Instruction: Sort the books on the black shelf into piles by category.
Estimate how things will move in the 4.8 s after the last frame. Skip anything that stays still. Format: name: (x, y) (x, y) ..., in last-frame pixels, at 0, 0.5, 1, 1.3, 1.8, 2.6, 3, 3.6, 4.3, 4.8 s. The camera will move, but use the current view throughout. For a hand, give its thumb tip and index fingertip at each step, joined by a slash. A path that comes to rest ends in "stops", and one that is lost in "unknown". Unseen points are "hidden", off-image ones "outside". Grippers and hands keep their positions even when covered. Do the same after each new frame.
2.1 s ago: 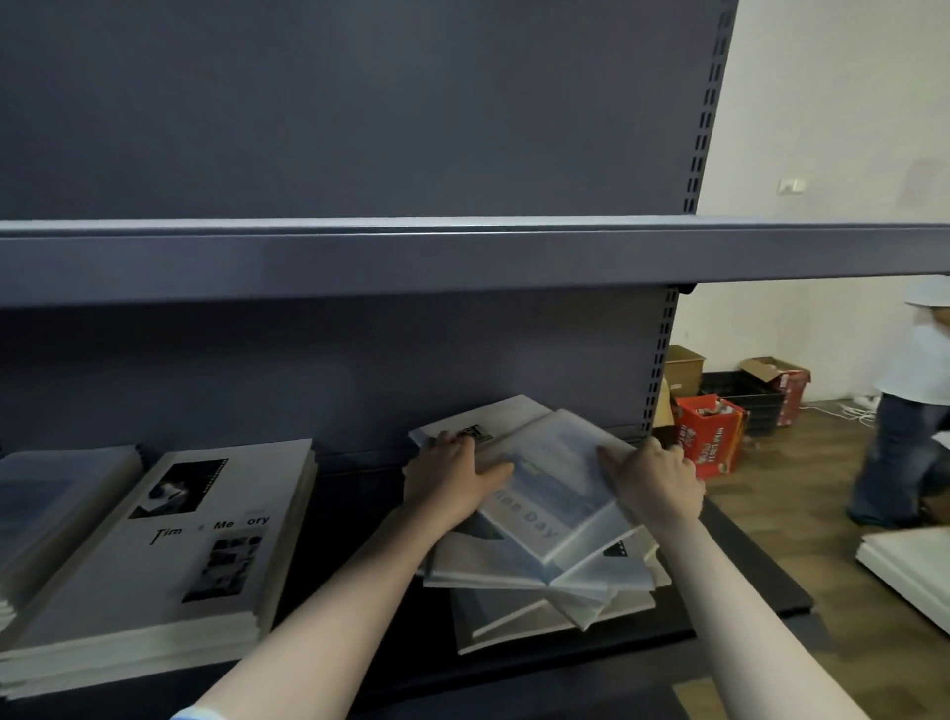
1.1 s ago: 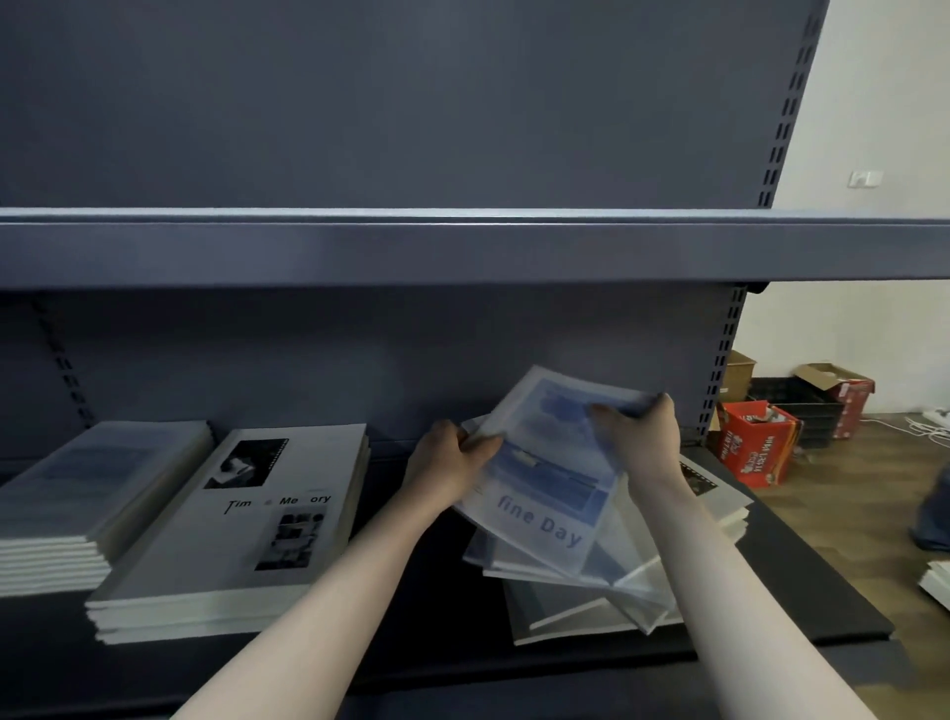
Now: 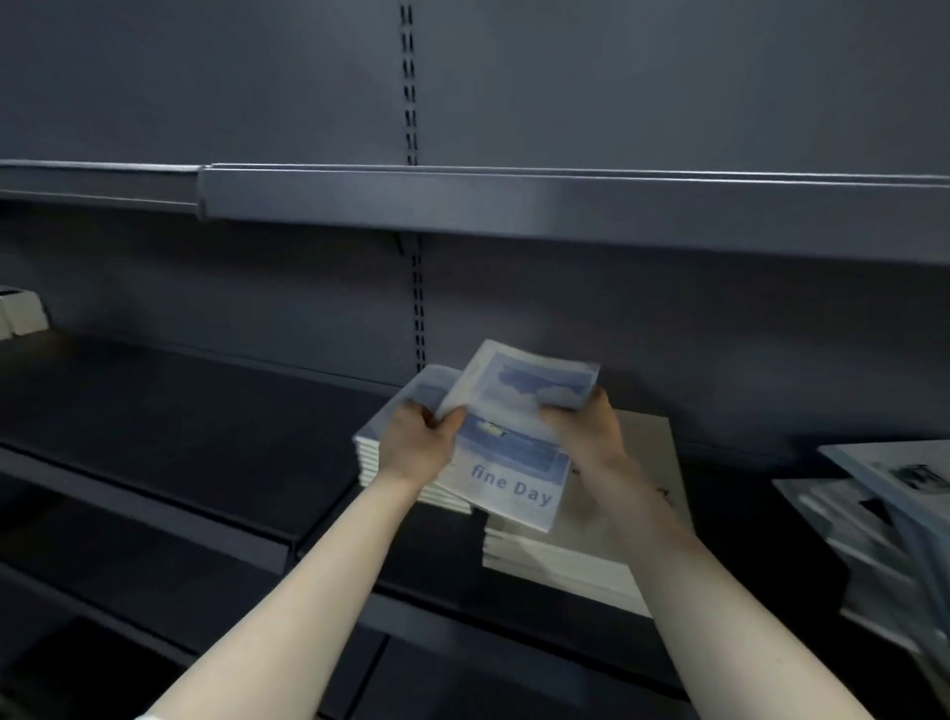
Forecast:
blue 'fine Day' notebook: (514, 430) (434, 437) (440, 435) (443, 430) (446, 423) (450, 416) (436, 406) stops
white 'Time & Memory' book with POST stamp: (913, 478) (913, 478) (913, 478) (913, 478) (913, 478) (913, 478) (913, 478) (913, 478) (913, 478) outside
left hand: (459, 407)/(439, 437) (375, 412)/(352, 431) (384, 410)/(358, 417) (391, 404)/(381, 423) (395, 404)/(389, 414) (399, 383)/(381, 405) (422, 373)/(397, 372) (569, 368)/(531, 358) (939, 441)/(856, 446) outside/(858, 481)
right hand: (536, 401)/(561, 389) (443, 417)/(472, 411) (450, 410)/(482, 427) (464, 398)/(496, 409) (474, 392)/(502, 402) (489, 390)/(508, 391) (528, 392)/(543, 386) (711, 388)/(732, 376) outside outside

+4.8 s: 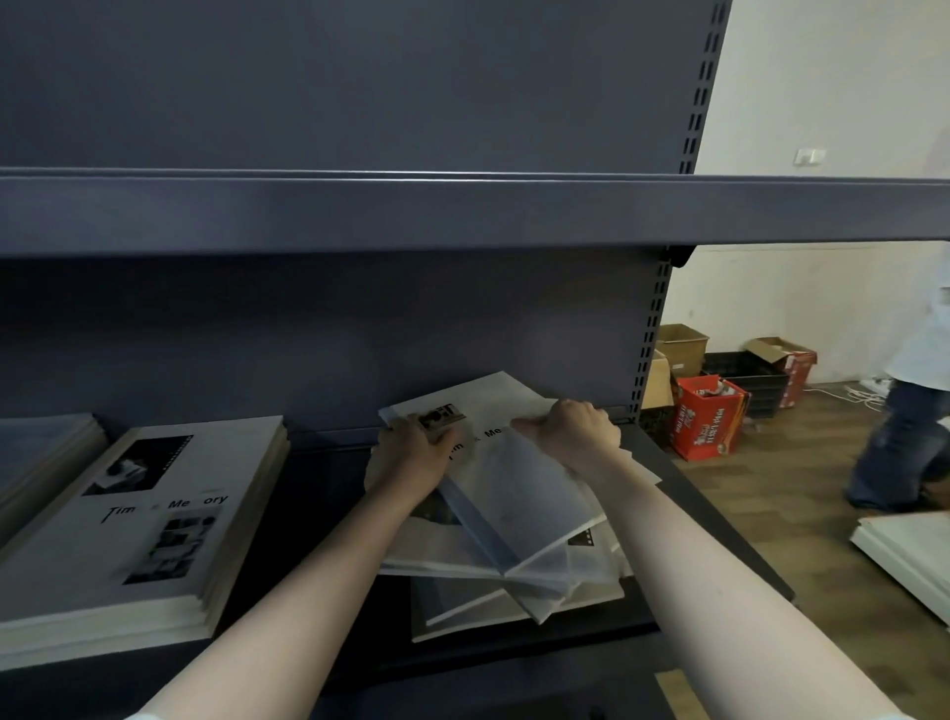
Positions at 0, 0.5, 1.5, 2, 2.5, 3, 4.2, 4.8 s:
white 'Time & Memory' book with POST stamp: (505, 472) (473, 472) (228, 523) (168, 541) (150, 535) (155, 514) (99, 515) (99, 515)
left hand: (455, 423)/(414, 430) (423, 433)/(406, 432) (141, 464)/(135, 460) (105, 484)/(80, 483) (101, 475)/(82, 483) (108, 461)/(101, 463) (152, 430)/(135, 419) (308, 402)/(288, 398)
right hand: (516, 416)/(558, 413) (503, 417)/(538, 402) (275, 453)/(314, 440) (224, 478)/(280, 464) (223, 458)/(271, 464) (239, 442)/(279, 449) (272, 417)/(318, 413) (424, 410)/(467, 395)

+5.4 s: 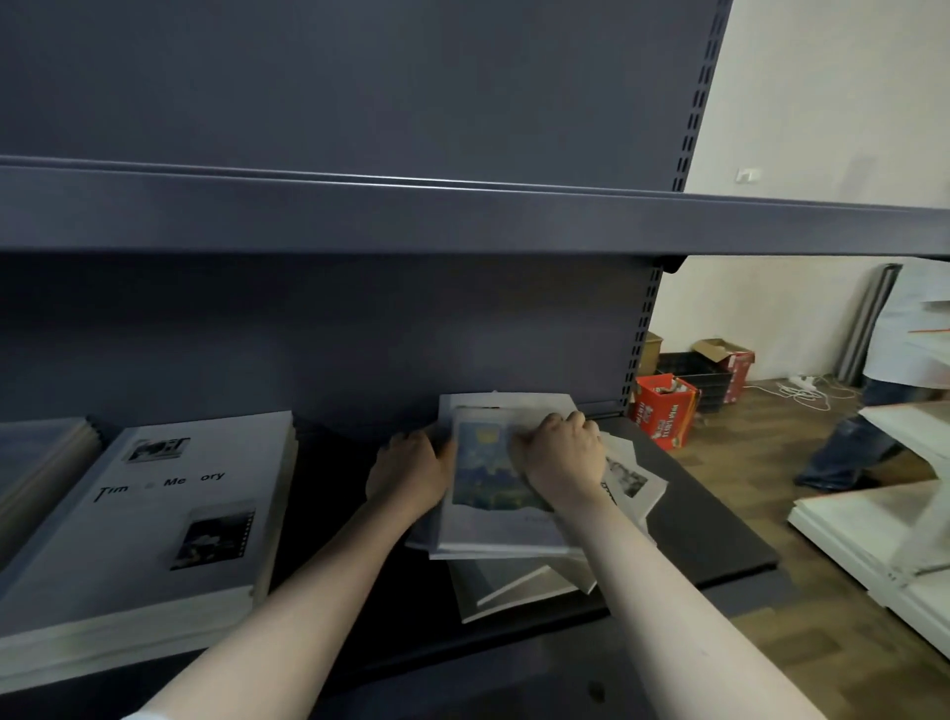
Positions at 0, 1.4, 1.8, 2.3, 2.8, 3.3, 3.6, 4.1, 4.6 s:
notebook with blue and yellow painting cover: (505, 478) (442, 481) (240, 494) outside outside outside outside outside outside
left hand: (450, 433)/(421, 443) (411, 423)/(377, 432) (221, 431)/(189, 440) outside outside outside outside outside outside
right hand: (520, 424)/(559, 423) (454, 419)/(496, 424) (285, 440)/(335, 415) (2, 495)/(111, 475) outside/(59, 494) outside/(62, 493) outside/(94, 450) outside/(84, 439) outside/(90, 432)

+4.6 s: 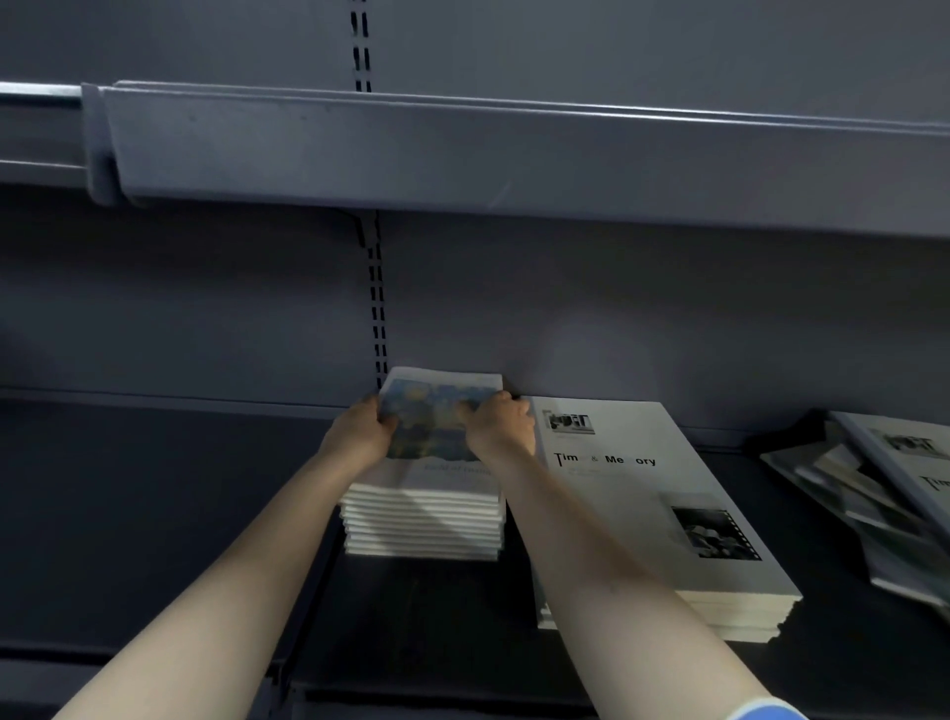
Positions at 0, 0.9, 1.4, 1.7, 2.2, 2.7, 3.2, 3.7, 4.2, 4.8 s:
white 'Time & Memory' book with POST stamp: (917, 463) (917, 463) (917, 463) (917, 463) (917, 463) (914, 509) (937, 513) (936, 478) (815, 442) (655, 471)
left hand: (391, 407)/(386, 404) (400, 385)/(377, 388) (496, 381)/(458, 373) (634, 385)/(584, 376) (868, 420)/(793, 396) outside/(893, 488) outside/(934, 478) outside/(934, 454) (787, 417)/(766, 423) (602, 440)/(580, 460)
right hand: (464, 397)/(507, 395) (505, 394)/(527, 394) (616, 399)/(631, 397) (746, 397)/(754, 395) outside outside outside outside (923, 437)/(919, 444) (734, 450)/(736, 451)

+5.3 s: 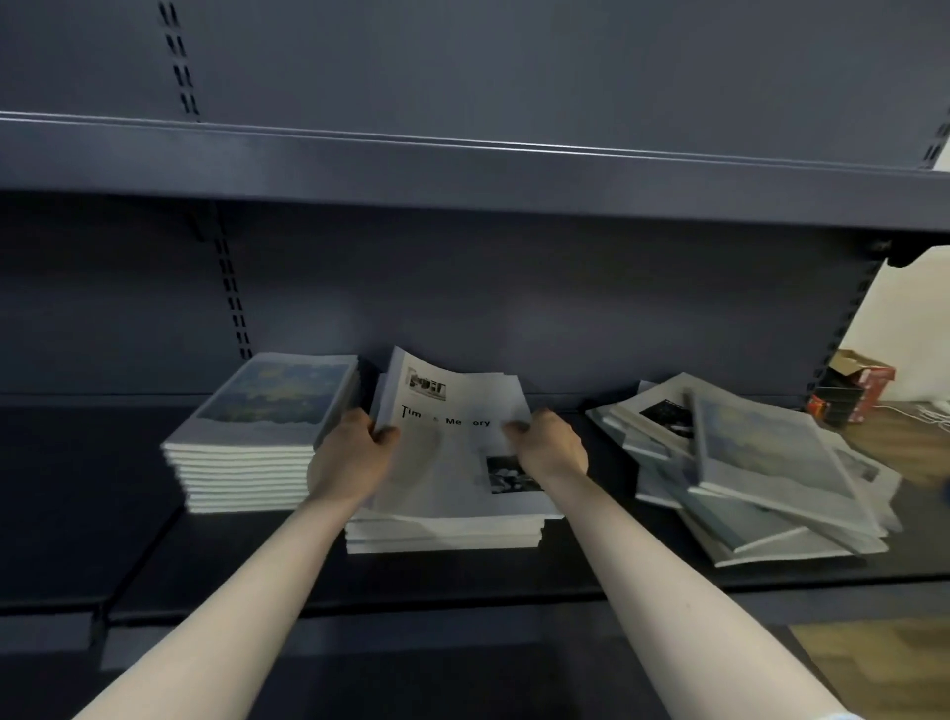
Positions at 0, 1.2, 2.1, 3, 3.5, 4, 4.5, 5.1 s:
notebook with blue and yellow painting cover: (769, 457) (769, 457) (769, 457) (741, 454) (742, 456) (723, 424) (551, 405) (313, 400)
left hand: (390, 422)/(375, 440) (372, 437)/(364, 407) (454, 396)/(430, 390) (718, 423)/(674, 424) (750, 448)/(700, 442) (728, 404)/(698, 402) (526, 383)/(507, 382) (273, 379)/(260, 381)
right hand: (510, 419)/(525, 432) (507, 409)/(521, 416) (569, 393)/(593, 391) (803, 439)/(825, 445) (799, 440)/(815, 441) (760, 408)/(769, 409) (570, 382)/(589, 385) (333, 381)/(380, 388)

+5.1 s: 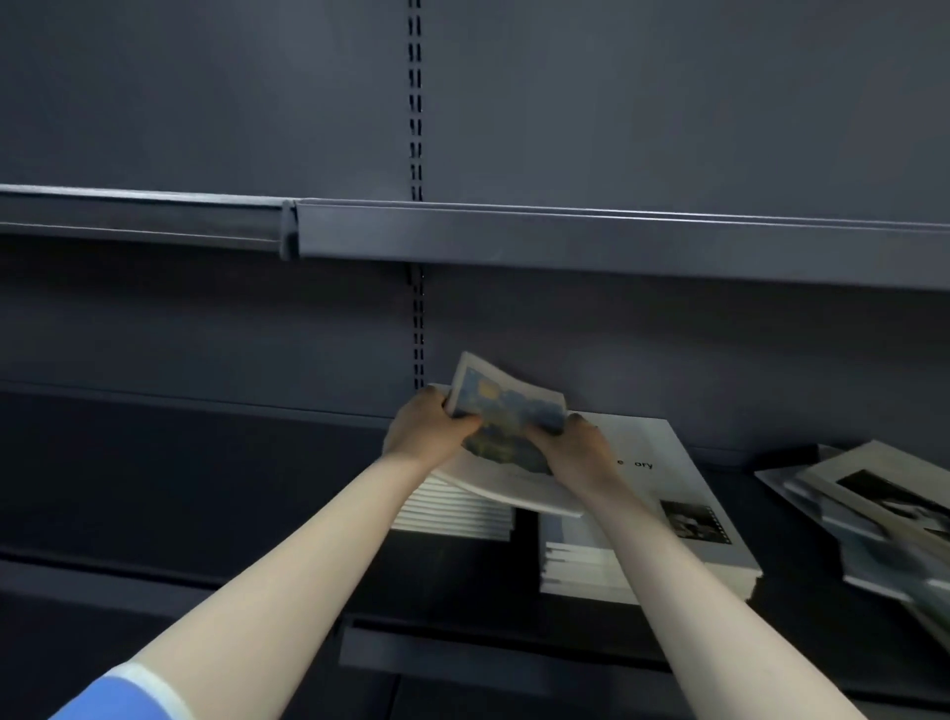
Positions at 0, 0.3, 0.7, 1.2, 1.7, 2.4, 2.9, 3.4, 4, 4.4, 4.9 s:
notebook with blue and yellow painting cover: (505, 435) (461, 438) (460, 441) (459, 434) (460, 425) (463, 424) stops
cream 'Time & Memory' book with black photo: (898, 497) (898, 497) (898, 497) (898, 497) (898, 497) (898, 497) (898, 497) (898, 497) (898, 497) outside outside
left hand: (481, 414)/(469, 414) (440, 421)/(411, 431) (445, 427)/(417, 442) (430, 421)/(417, 424) (430, 411)/(418, 411) (425, 406)/(406, 409) (475, 398)/(443, 378) (647, 406)/(603, 392) (842, 465)/(775, 443) (862, 492)/(791, 477) (909, 498)/(807, 517)
right hand: (523, 419)/(555, 428) (475, 424)/(513, 428) (482, 429)/(519, 426) (479, 417)/(521, 410) (483, 407)/(520, 405) (489, 411)/(517, 415) (514, 410)/(535, 420) (710, 425)/(728, 417) (949, 485)/outside outside outside

